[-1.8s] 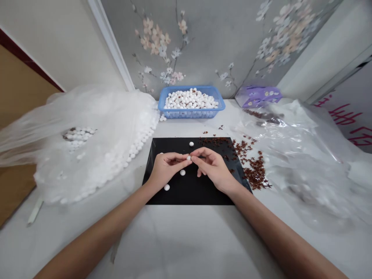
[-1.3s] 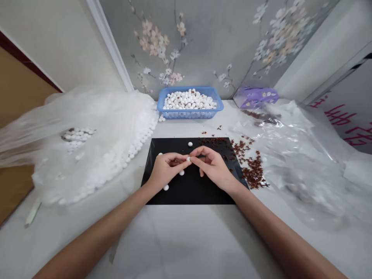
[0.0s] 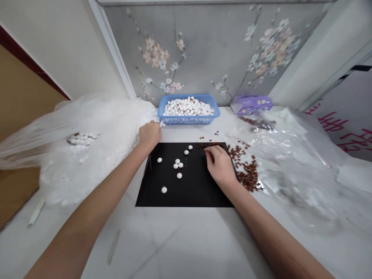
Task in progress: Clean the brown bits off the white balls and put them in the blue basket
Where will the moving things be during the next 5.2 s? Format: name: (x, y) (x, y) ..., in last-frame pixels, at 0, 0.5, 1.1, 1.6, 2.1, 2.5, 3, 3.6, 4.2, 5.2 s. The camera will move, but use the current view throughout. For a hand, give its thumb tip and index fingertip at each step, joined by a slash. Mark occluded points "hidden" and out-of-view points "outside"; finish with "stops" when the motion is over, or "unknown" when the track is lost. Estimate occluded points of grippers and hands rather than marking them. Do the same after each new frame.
white ball: (162, 124) (167, 131) (177, 160) (184, 167) (185, 167) (183, 166) (183, 168) (172, 157) (174, 160) (174, 160)
left hand: (159, 129)/(159, 128) (170, 134)/(169, 134) (180, 163)/(177, 161) (186, 170)/(186, 166) (186, 170)/(184, 168) (184, 169)/(183, 168) (184, 170)/(183, 168) (173, 159)/(172, 159) (171, 162)/(170, 161) (166, 130)/(165, 130)
right hand: (209, 152)/(202, 151) (208, 153)/(199, 150) (200, 162)/(196, 160) (197, 160)/(196, 146) (191, 168)/(197, 150) (188, 172)/(194, 153) (186, 172)/(190, 164) (205, 156)/(202, 152) (198, 160)/(196, 157) (199, 156)/(195, 156)

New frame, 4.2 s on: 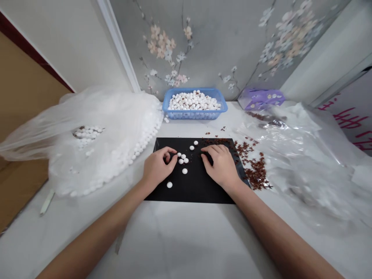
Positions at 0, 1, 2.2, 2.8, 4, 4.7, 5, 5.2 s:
white ball: hidden (169, 123) (189, 161) (188, 163) (186, 161) (186, 162) (166, 153) (166, 155)
left hand: (176, 157)/(175, 156) (171, 125)/(170, 124) (189, 165)/(190, 158) (187, 167)/(189, 163) (185, 161)/(184, 163) (187, 163)/(189, 163) (169, 151)/(172, 148) (168, 152)/(169, 145)
right hand: (204, 155)/(201, 153) (204, 151)/(200, 151) (194, 157)/(192, 161) (192, 160)/(191, 161) (217, 148)/(214, 145) (218, 145)/(215, 144) (218, 147)/(213, 145) (217, 146)/(211, 145)

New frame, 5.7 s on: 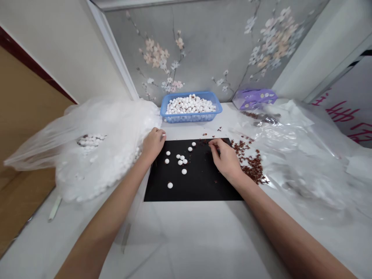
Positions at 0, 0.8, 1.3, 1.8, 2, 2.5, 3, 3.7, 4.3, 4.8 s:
white ball: (163, 134) (191, 165) (187, 164) (186, 163) (186, 163) (186, 164) (179, 156) (171, 153) stops
left hand: (165, 136)/(166, 134) (193, 169)/(192, 165) (189, 168)/(190, 164) (187, 166)/(188, 163) (187, 166)/(188, 163) (187, 166)/(189, 163) (179, 158)/(180, 154) (160, 133)/(163, 130) (165, 121)/(164, 122) (175, 140)/(177, 143)
right hand: (212, 145)/(208, 144) (198, 158)/(194, 159) (195, 162)/(193, 162) (192, 169)/(190, 162) (192, 168)/(190, 162) (192, 168)/(188, 164) (205, 153)/(203, 150) (208, 150)/(207, 152) stops

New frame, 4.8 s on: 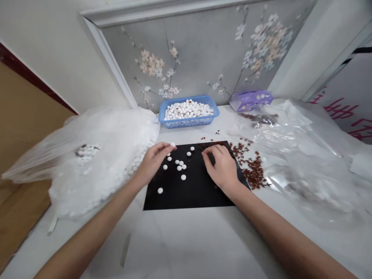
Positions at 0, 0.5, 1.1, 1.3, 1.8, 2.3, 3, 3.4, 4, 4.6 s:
white ball: (173, 145) (183, 179) (182, 179) (181, 179) (181, 178) (182, 178) (180, 177) (178, 175) (179, 172) (182, 176)
left hand: (172, 147)/(174, 149) (183, 177)/(181, 187) (183, 177)/(181, 188) (182, 177)/(181, 188) (180, 174)/(180, 187) (179, 174)/(179, 188) (178, 171)/(178, 187) (177, 172)/(179, 185) (180, 174)/(180, 182) (181, 174)/(182, 187)
right hand: (205, 154)/(204, 156) (192, 173)/(189, 172) (187, 178)/(183, 179) (187, 178)/(182, 179) (186, 183)/(181, 179) (185, 183)/(179, 181) (184, 182)/(183, 173) (185, 179)/(180, 175) (186, 177)/(182, 173) (187, 178)/(185, 180)

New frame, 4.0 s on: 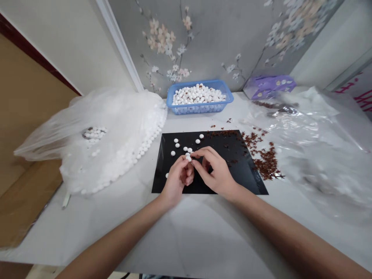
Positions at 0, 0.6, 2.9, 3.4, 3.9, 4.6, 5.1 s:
white ball: (202, 136) (202, 136) (202, 136) (202, 136) (202, 136) (192, 131) (184, 123)
left hand: (189, 159)/(189, 167) (190, 159)/(191, 172) (307, 168)/(302, 161) (171, 194)/(161, 161) (200, 160)/(186, 131) (197, 133)/(195, 129) (190, 123)/(187, 120)
right hand: (195, 163)/(191, 158) (197, 163)/(193, 165) unknown

